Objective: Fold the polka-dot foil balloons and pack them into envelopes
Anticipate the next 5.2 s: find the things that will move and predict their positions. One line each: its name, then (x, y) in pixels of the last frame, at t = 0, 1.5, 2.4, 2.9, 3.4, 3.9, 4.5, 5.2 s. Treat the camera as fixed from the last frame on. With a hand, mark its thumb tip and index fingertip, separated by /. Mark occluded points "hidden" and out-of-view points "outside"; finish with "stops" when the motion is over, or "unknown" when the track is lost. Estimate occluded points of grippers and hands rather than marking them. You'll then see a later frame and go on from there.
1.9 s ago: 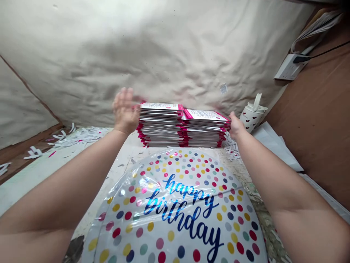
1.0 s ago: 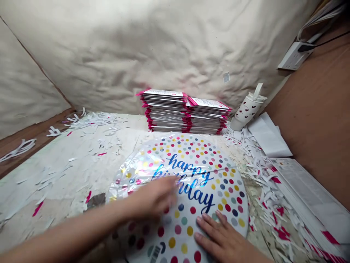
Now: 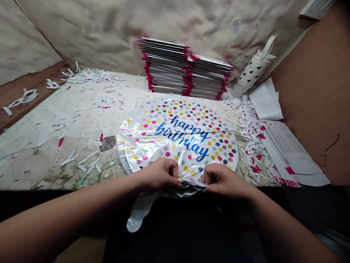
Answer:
polka-dot birthday foil balloon: (180, 142) (184, 147) (178, 125) (175, 123) (160, 117) (160, 115) (179, 152) (178, 161)
left hand: (183, 185)/(174, 180) (141, 158)/(146, 157) (157, 149)/(158, 135) (192, 155)/(186, 135) (163, 151)/(161, 156) (144, 143)/(144, 141) (133, 120)/(141, 127) (157, 114)/(153, 101)
right hand: (204, 192)/(206, 186) (233, 158)/(228, 157) (197, 140)/(203, 129) (217, 125)/(227, 121) (141, 148)/(128, 135) (154, 130)/(152, 130) (205, 167)/(194, 156) (203, 172)/(192, 166)

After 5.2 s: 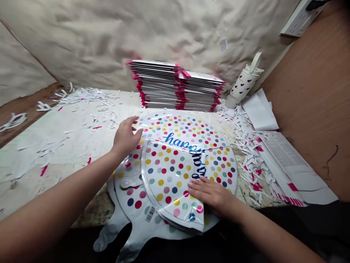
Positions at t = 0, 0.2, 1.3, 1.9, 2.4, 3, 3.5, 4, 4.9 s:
polka-dot birthday foil balloon: (174, 181) (176, 186) (172, 168) (197, 206) (199, 173) (193, 167) (188, 173) (200, 171) (220, 169)
white and pink envelope: (293, 164) (293, 164) (293, 164) (293, 164) (293, 164) (293, 164) (297, 161) (182, 170) (176, 202)
left hand: (150, 133)/(146, 120) (182, 166)/(192, 157) (180, 207)/(180, 178) (178, 199)/(197, 189) (187, 177)/(182, 186) (191, 168)/(183, 173) (183, 164)/(179, 164) unknown
right hand: (200, 197)/(188, 190) (203, 197)/(191, 192) (198, 181)/(189, 170) (215, 199)/(214, 184) (212, 172)/(209, 174) (193, 174)/(196, 154) (284, 149)/(281, 150) (191, 198)/(181, 180) (226, 172)/(224, 167)

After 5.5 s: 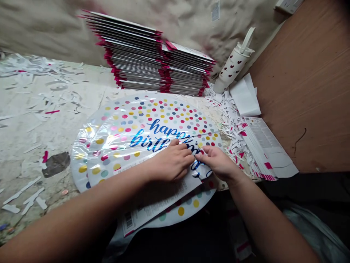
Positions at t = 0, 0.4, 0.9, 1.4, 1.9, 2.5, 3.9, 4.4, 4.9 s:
polka-dot birthday foil balloon: (200, 167) (197, 158) (192, 141) (187, 161) hidden hidden hidden hidden hidden
white and pink envelope: (159, 196) (161, 194) (191, 155) (191, 161) (192, 196) (190, 197) (158, 153) (164, 151) (177, 153)
left hand: (186, 168)/(186, 167) (183, 164)/(184, 164) (183, 160)/(175, 119) (184, 182)/(183, 146) (171, 170)/(170, 177) (173, 173)/(171, 183) (151, 186)/(152, 184) (160, 184)/(160, 185) (169, 176)/(167, 176)
right hand: (198, 156)/(199, 154) (190, 166)/(191, 163) (205, 157)/(201, 145) (201, 186)/(199, 147) (195, 149)/(189, 149) (179, 168)/(174, 170) (175, 180)/(172, 180) (183, 179)/(178, 183) (190, 175)/(186, 170)

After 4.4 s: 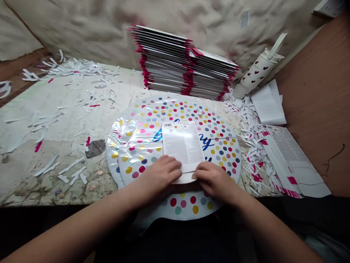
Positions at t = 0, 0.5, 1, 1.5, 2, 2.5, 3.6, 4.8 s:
polka-dot birthday foil balloon: (175, 150) (175, 150) (175, 150) (175, 150) (175, 150) (175, 150) (181, 146) (183, 147)
white and pink envelope: (182, 148) (190, 152) (186, 149) (189, 148) (199, 166) (209, 131) (119, 74) (119, 74)
left hand: (179, 178)/(177, 179) (186, 172)/(184, 172) (188, 178)/(190, 186) (179, 167)/(183, 172) (181, 163)/(182, 171) (156, 161)/(160, 139) (171, 169)/(176, 167) (134, 195)/(154, 179)
right hand: (199, 177)/(194, 180) (206, 175)/(203, 169) (201, 181)/(190, 170) (202, 185)/(190, 175) (202, 188)/(191, 190) (221, 132)/(217, 122) unknown

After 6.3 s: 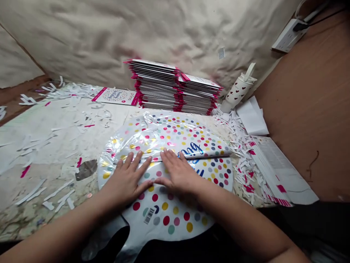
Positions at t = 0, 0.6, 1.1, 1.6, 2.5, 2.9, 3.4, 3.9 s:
polka-dot birthday foil balloon: (170, 142) (171, 144) (149, 137) (148, 135) (209, 172) (180, 183) (184, 178) (182, 177)
left hand: (152, 181)/(151, 159) (189, 179)/(179, 155) unknown
right hand: (169, 168)/(171, 147) (211, 152)/(221, 142) (128, 177)/(115, 162) (142, 157)/(141, 157) (239, 193)/(230, 171) (202, 206)/(194, 203) (215, 203)/(205, 200) (215, 199)/(203, 197)

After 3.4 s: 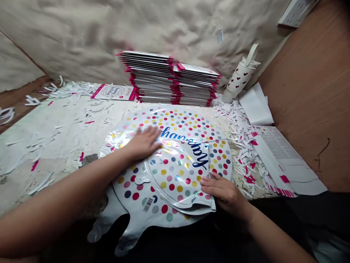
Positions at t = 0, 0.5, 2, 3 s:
polka-dot birthday foil balloon: (179, 169) (178, 169) (174, 158) (174, 165)
left hand: (162, 144)/(162, 130) (145, 139)/(152, 136) (154, 162)/(162, 147) (162, 178)/(173, 164)
right hand: (211, 193)/(201, 191) (211, 190)/(199, 188) (201, 148)/(204, 154) (197, 197)/(188, 188)

